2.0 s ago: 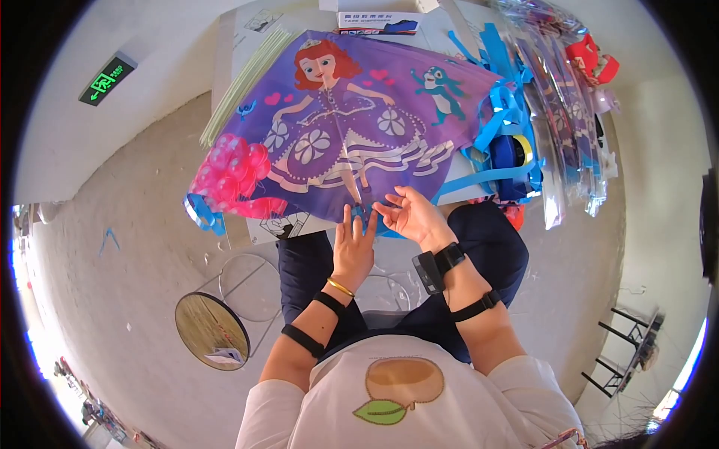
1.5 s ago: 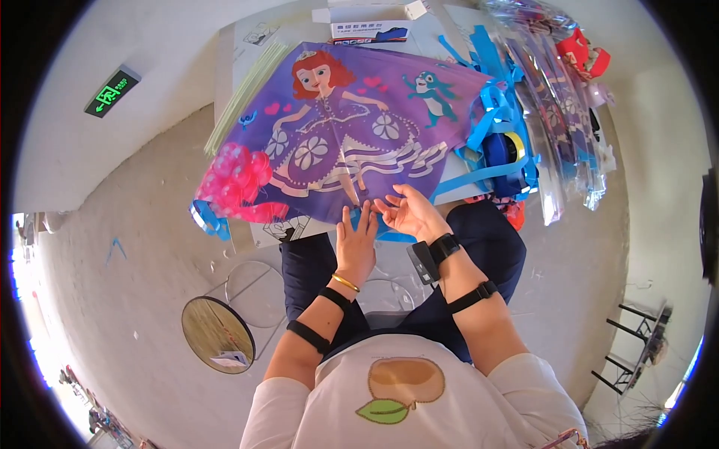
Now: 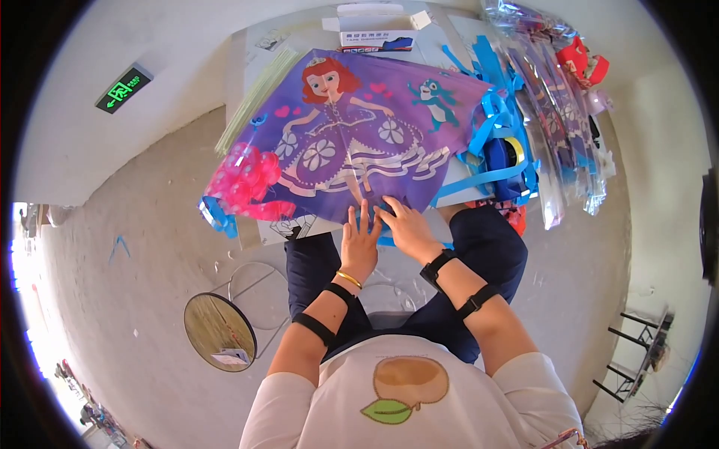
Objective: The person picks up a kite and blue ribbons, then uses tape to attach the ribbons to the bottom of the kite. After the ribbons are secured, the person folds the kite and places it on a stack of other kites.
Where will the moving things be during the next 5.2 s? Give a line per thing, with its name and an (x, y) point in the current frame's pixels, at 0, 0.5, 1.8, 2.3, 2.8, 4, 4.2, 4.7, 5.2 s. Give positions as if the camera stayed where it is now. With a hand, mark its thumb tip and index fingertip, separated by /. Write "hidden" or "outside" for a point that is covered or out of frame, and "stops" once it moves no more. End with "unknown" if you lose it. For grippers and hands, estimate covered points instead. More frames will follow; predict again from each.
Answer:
purple princess kite: (343, 139) (343, 139) (338, 134) (332, 132) (330, 128) (326, 125) (333, 127) (409, 287) outside
left hand: (369, 240)/(376, 213) (366, 248)/(376, 218) (341, 250)/(330, 216) (288, 207)/(267, 182) (236, 163)/(222, 153) (216, 163)/(210, 154) (169, 218)/(165, 208) (198, 278)/(190, 264) unknown
right hand: (394, 224)/(377, 207) (389, 220)/(377, 207) (348, 160)/(358, 158) (346, 160)/(355, 154) (348, 161)/(360, 156) (345, 147)/(368, 134) (352, 142)/(366, 130) (501, 234)/(520, 221) (587, 386)/(605, 392)

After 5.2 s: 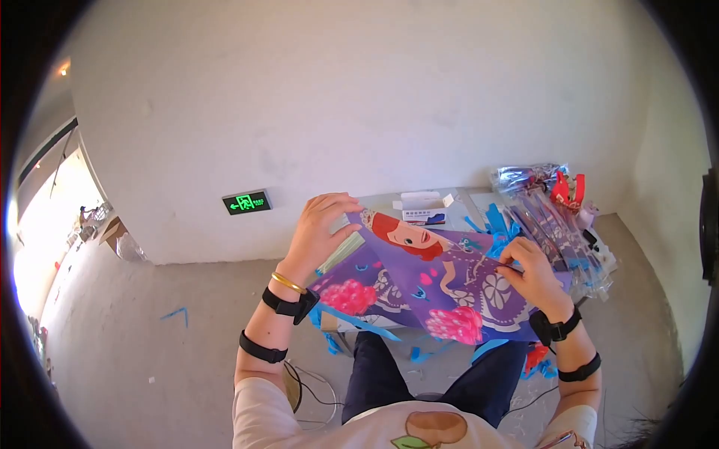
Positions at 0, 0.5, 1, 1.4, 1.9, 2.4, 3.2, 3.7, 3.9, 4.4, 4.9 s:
purple princess kite: (449, 281) (448, 285) (450, 284) (453, 294) (452, 277) (462, 279) (471, 279) (463, 278) (460, 280) (408, 266) (397, 236)
blue ribbon tail: (489, 348) hidden hidden hidden (508, 312) (519, 322) (540, 310) (539, 325) (538, 307) (490, 331) (486, 321)
left hand: (356, 226)/(358, 210) (353, 248)/(356, 238) (343, 253)/(347, 229) (407, 273)/(407, 264) (373, 248)/(374, 241) (380, 245)/(389, 237) (367, 229)/(381, 207) (365, 224)/(377, 204) (363, 219)/(369, 213) (354, 169)/(352, 167) (353, 117)/(349, 113)
right hand: (502, 270)/(509, 262) (522, 264)/(527, 258) (521, 259)/(529, 255) (461, 268)/(465, 263) (532, 263)/(534, 253) (537, 284)/(535, 264) (556, 278)/(549, 264) (536, 289)/(539, 280) (541, 290)/(539, 289) (500, 317)/(494, 310) (496, 316)/(496, 308)

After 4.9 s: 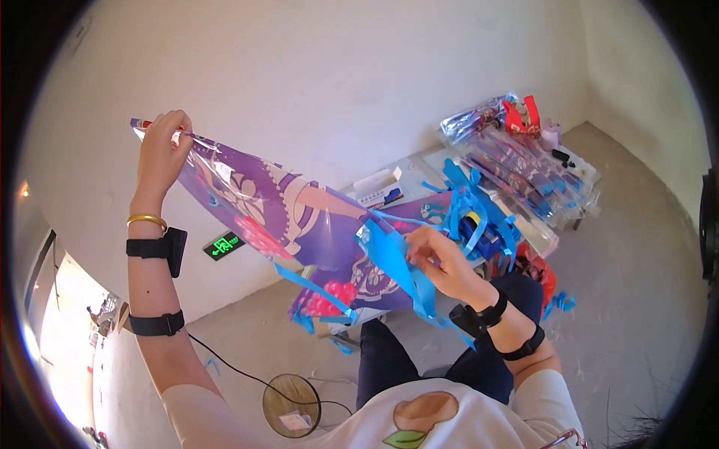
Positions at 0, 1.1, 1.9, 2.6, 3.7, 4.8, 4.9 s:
purple princess kite: (264, 208) (196, 169) (183, 145) (172, 140) (311, 217) (352, 231) (356, 241)
blue ribbon tail: (402, 267) (384, 219) (385, 189) (381, 174) (531, 131) (496, 201) (496, 211)
left hand: (185, 132)/(180, 131) (119, 147)/(116, 150) (95, 128)/(97, 127) (107, 94)/(106, 92) (252, 188)/(259, 187) (321, 269)/(322, 261) (330, 280)/(331, 272)
right hand: (414, 259)/(405, 248) (458, 303)/(450, 285) (477, 245)/(488, 235) (367, 166)/(373, 154) (604, 106)/(601, 105) (547, 163)/(546, 162) (545, 173)/(545, 172)

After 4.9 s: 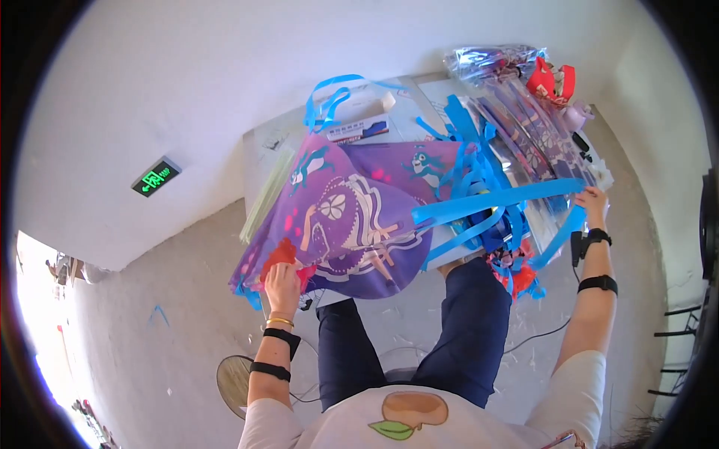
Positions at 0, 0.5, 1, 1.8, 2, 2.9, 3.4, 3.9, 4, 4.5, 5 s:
purple princess kite: (331, 216) (341, 234) (341, 235) hidden hidden hidden (324, 236) (336, 234) stops
blue ribbon tail: (511, 196) (506, 216) (510, 208) (343, 240) (345, 255) (341, 251) (318, 252) (376, 257) stops
left hand: (295, 275)/(297, 266) (318, 300)/(318, 286) (330, 307)/(327, 284) unknown
right hand: (584, 189)/(583, 184) (572, 179)/(569, 179) (576, 169)/(572, 166) (287, 291)/(282, 260) (287, 299)/(280, 271) (278, 298)/(276, 271) (317, 239)/(317, 216) (430, 223)/(451, 209) (427, 231)/(453, 218) (433, 229)/(450, 227) (448, 225)/(456, 223)

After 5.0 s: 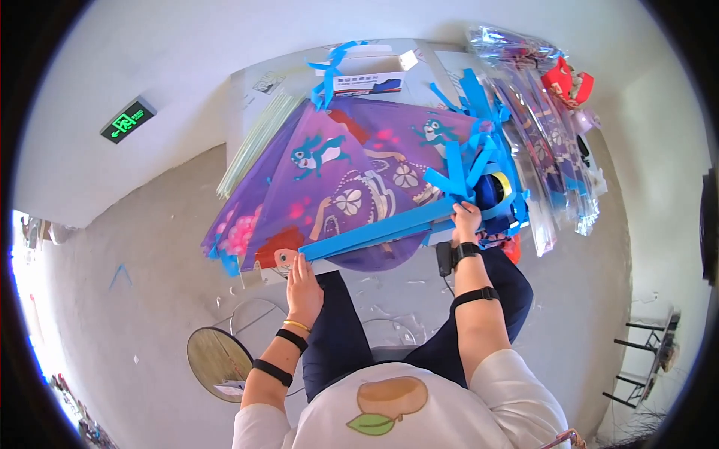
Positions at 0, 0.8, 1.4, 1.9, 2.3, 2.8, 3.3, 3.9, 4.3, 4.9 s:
blue ribbon tail: (376, 232) (383, 231) (394, 224) (400, 224) (367, 235) (367, 233) (366, 234) (365, 232) (367, 237) (363, 238)
left hand: (316, 286)/(305, 260) (317, 275)/(318, 250) (316, 275)/(317, 250) (318, 274)/(317, 250) (317, 275)/(317, 251) (320, 279)/(313, 251) (320, 279)/(314, 248) (322, 280)/(311, 250) (319, 282)/(311, 251) (315, 271)/(309, 249)
right hand: (453, 202)/(461, 200) (467, 207)/(467, 195) (479, 184)/(484, 181) (504, 183)/(504, 176) (388, 241)/(393, 207) (330, 274)/(333, 244) (329, 273)/(330, 246) (413, 204)/(409, 188) (422, 212)/(419, 206) (420, 232)/(417, 224)

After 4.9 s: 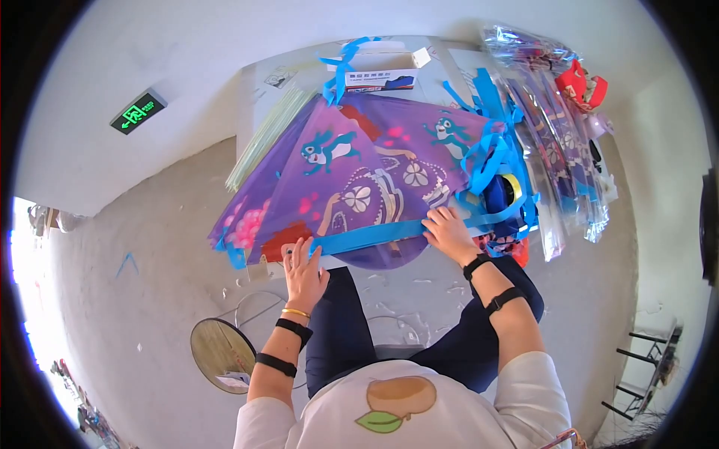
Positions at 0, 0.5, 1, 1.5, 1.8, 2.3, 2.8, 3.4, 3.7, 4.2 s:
blue ribbon tail: (371, 236) (370, 229) (350, 216) hidden hidden hidden hidden hidden hidden hidden
left hand: (320, 267)/(315, 245) (313, 244)/(313, 241) (308, 223)/(309, 222) (308, 221)/(309, 219) (307, 216)/(306, 211) (325, 232)/(328, 217) (335, 256)/(335, 231) (342, 263)/(334, 230) unknown
right hand: (428, 232)/(425, 224) (426, 216)/(427, 216) (411, 192)/(415, 188) (377, 206)/(382, 203) (379, 200)/(384, 198) (379, 199)/(384, 197) (402, 199)/(403, 195) (436, 210)/(441, 213) (424, 211)/(430, 199) (377, 254)/(370, 224)

